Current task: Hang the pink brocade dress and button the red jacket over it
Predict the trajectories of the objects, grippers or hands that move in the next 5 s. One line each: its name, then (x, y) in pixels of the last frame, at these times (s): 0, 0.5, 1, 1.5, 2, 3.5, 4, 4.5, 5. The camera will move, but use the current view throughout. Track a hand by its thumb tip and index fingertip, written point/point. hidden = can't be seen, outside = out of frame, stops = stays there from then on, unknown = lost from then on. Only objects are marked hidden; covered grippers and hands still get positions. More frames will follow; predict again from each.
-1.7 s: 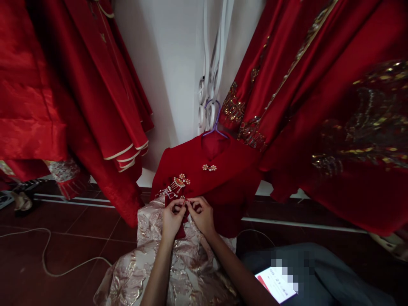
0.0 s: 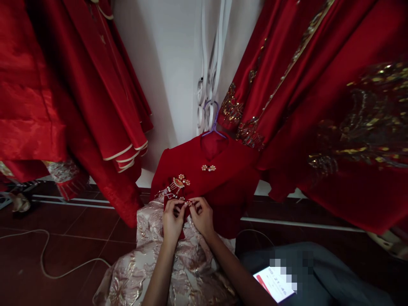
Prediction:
red jacket with flower clasps: (205, 186) (205, 186) (207, 185) (209, 185) (214, 188) (173, 203) (172, 212) stops
pink brocade dress: (184, 268) (184, 268) (184, 268) (184, 268) (184, 268) (205, 244) (207, 242) (204, 244) (208, 243)
left hand: (186, 206)/(184, 203) (183, 192)/(182, 190) (189, 183)/(188, 182) (193, 175)/(199, 178) (214, 170)/(212, 167) (161, 169)/(161, 172) (178, 151)/(177, 155) (184, 175)/(180, 179) (214, 182)/(217, 181)
right hand: (193, 207)/(190, 203) (200, 206)/(193, 207) (200, 207)/(194, 208) (200, 207)/(194, 208) (208, 211)/(204, 213) (252, 162)/(255, 166) (258, 154)/(253, 154) (258, 184)/(254, 186) (285, 160)/(285, 161)

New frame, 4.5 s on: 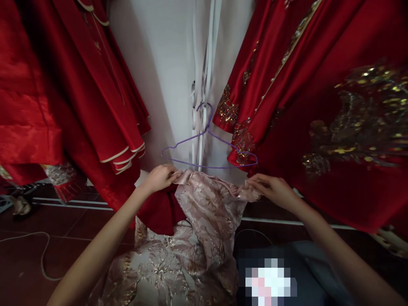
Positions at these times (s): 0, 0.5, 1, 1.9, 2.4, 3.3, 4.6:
red jacket with flower clasps: (159, 212) (159, 212) (159, 212) (159, 212) (159, 212) (156, 197) (175, 183)
pink brocade dress: (196, 243) (200, 243) (201, 244) (199, 241) (198, 240) (201, 238) (185, 257)
left hand: (179, 176)/(175, 180) (207, 182)/(211, 181) (218, 187)/(222, 184) (164, 169)/(164, 169) (166, 160)/(168, 158) (163, 151)/(162, 156) (185, 149)/(183, 153)
right hand: (250, 184)/(247, 186) (277, 160)/(277, 161) (265, 149)/(261, 148) (250, 145)/(250, 146) (247, 147)/(248, 147) (246, 150)/(245, 151) (229, 145)/(227, 140)

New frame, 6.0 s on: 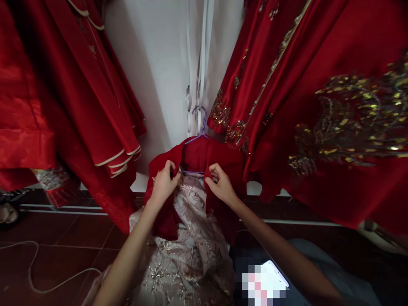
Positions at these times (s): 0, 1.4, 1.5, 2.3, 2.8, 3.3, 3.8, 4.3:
red jacket with flower clasps: (198, 163) (200, 172) (199, 171) (199, 172) (199, 173) (198, 187) stops
left hand: (181, 175)/(179, 170) (194, 188)/(194, 181) (194, 189)/(193, 182) (196, 184)/(197, 183) (201, 187)/(205, 185) (174, 210)/(179, 196) (209, 205)/(205, 194) (192, 197)/(204, 196)
right hand: (206, 179)/(208, 176) (201, 182)/(203, 178) (202, 182)/(204, 178) (201, 182)/(201, 176) (203, 182)/(205, 176) (200, 215)/(204, 192) (234, 195)/(236, 187) (201, 213)/(200, 219)

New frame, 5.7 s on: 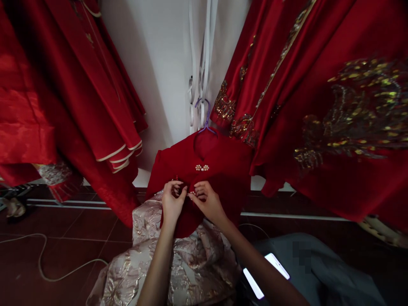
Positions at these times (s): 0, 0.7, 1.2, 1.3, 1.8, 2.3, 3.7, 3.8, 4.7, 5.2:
left hand: (186, 188)/(181, 184) (180, 183)/(177, 178) (175, 181)/(170, 179) (175, 180)/(171, 180) (176, 181)/(175, 177) (175, 183)/(175, 179) (189, 201)/(188, 197) (189, 201)/(189, 197) (190, 204)/(189, 199) (188, 205)/(188, 198)
right hand: (191, 195)/(196, 188) (192, 199)/(195, 194) (187, 188)/(190, 184) (185, 184)/(186, 180) (181, 181)/(179, 177) (181, 179)/(179, 176) (202, 191)/(206, 188) (197, 192)/(201, 189) (193, 198)/(194, 196) (194, 200)/(194, 198)

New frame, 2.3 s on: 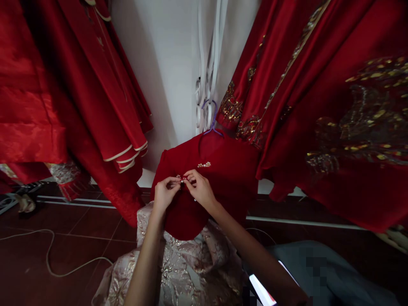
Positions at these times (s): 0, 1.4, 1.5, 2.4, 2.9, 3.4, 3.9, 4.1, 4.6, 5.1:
left hand: (181, 185)/(180, 181) (194, 204)/(194, 199) (194, 203)/(194, 200) (195, 207)/(194, 201) (193, 207)/(193, 200) (192, 206)/(193, 201) (197, 207)/(196, 205) (196, 207)/(195, 206) (196, 206)/(195, 207) (186, 189)/(187, 186)
right hand: (187, 181)/(185, 177) (208, 194)/(212, 191) (203, 195)/(207, 192) (198, 201)/(199, 198) (199, 202)/(199, 200) (213, 202)/(212, 200) (204, 207)/(203, 202) (204, 207)/(203, 203) unknown

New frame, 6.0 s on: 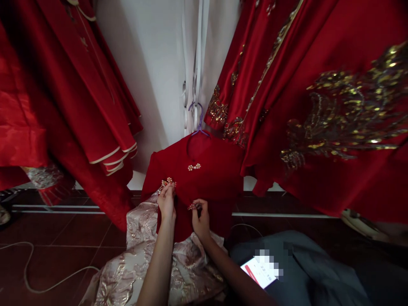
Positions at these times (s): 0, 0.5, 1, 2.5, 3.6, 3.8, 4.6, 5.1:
red jacket with flower clasps: (193, 184) (193, 184) (193, 186) (197, 186) (144, 207) (149, 212) (155, 215) (155, 215)
pink brocade dress: (177, 269) (177, 269) (177, 269) (177, 269) (190, 240) (190, 241) (189, 238) (195, 238)
left hand: (173, 186)/(172, 184) (174, 187)/(172, 185) (175, 187)/(172, 184) (198, 167)/(199, 167) (140, 178)/(140, 177) (136, 201)/(137, 194) (164, 177)/(161, 181) (200, 181)/(202, 183)
right hand: (196, 207)/(195, 203) (196, 207)/(195, 203) (196, 207)/(195, 203) (199, 205)/(200, 202) (237, 159)/(237, 162) (237, 157)/(234, 157) (243, 179)/(242, 181) (265, 157)/(264, 156)

